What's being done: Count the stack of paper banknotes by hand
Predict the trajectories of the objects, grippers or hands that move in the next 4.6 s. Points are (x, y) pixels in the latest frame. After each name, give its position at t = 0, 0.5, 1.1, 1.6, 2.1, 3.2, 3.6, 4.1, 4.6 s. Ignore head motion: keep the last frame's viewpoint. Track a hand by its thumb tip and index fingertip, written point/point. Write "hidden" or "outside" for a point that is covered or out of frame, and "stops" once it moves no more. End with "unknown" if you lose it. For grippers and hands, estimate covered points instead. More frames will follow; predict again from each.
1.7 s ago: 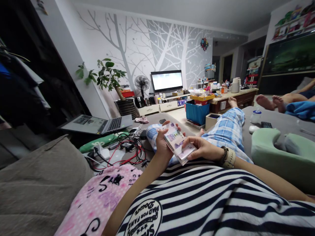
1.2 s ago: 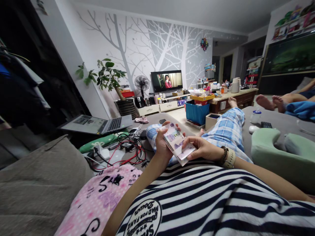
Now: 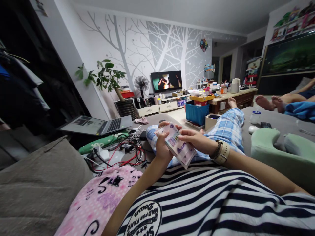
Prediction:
stack of purple banknotes: (178, 145) (187, 129) (185, 130) (193, 135) (194, 134) (185, 133) stops
left hand: (169, 132)/(168, 123) (177, 128)/(174, 119) (182, 129)/(186, 129) (189, 135)/(194, 137) (190, 135)/(195, 140) (180, 131)/(185, 132) (183, 132)/(188, 132) (180, 132)/(187, 131) (179, 132)/(185, 129)
right hand: (175, 138)/(177, 138) (187, 126)/(187, 126) (188, 130)/(188, 130) (192, 133)/(188, 129) (193, 132)/(189, 132) (184, 129)/(183, 124) (190, 128)/(190, 134) (192, 128)/(190, 132) unknown

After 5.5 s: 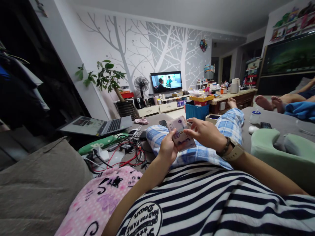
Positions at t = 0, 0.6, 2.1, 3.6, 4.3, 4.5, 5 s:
stack of purple banknotes: (181, 134) (183, 134) (183, 135) (183, 138) stops
left hand: (176, 130)/(179, 128) (179, 131)/(183, 129) (177, 131)/(183, 130) (180, 131)/(184, 129) (180, 130)/(186, 127) stops
right hand: (184, 131)/(186, 123) (185, 129)/(193, 132) (190, 133)/(191, 138) (192, 137)/(191, 145) (191, 129)/(196, 136) (190, 132)/(194, 138) (191, 132)/(190, 136)

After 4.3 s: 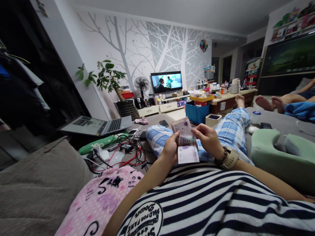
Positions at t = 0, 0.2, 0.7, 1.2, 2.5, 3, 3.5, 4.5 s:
right hand: (192, 129)/(197, 136) (191, 132)/(195, 138) (192, 133)/(191, 137) (192, 133)/(190, 136) (193, 135)/(193, 145) (192, 128)/(197, 135) (189, 129)/(195, 136) (190, 134)/(190, 136)

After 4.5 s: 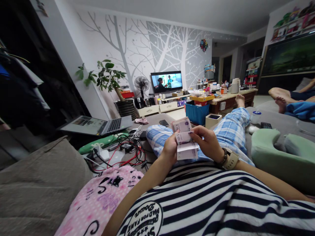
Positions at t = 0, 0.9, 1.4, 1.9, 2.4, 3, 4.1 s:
right hand: (190, 134)/(190, 136) (191, 134)/(191, 138) (191, 134)/(191, 138) (191, 134)/(191, 138) (191, 134)/(191, 139) (191, 133)/(191, 140) (191, 129)/(197, 136)

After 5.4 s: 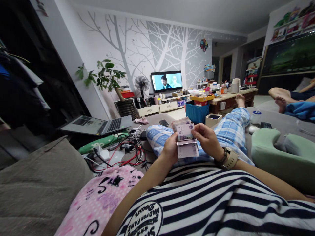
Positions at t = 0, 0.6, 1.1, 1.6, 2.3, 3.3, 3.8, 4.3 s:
right hand: (191, 131)/(193, 134) (192, 131)/(194, 136) (191, 132)/(193, 137) (189, 136)/(193, 142) (191, 135)/(192, 143) (191, 128)/(196, 136) (191, 131)/(196, 137) (191, 132)/(192, 135)

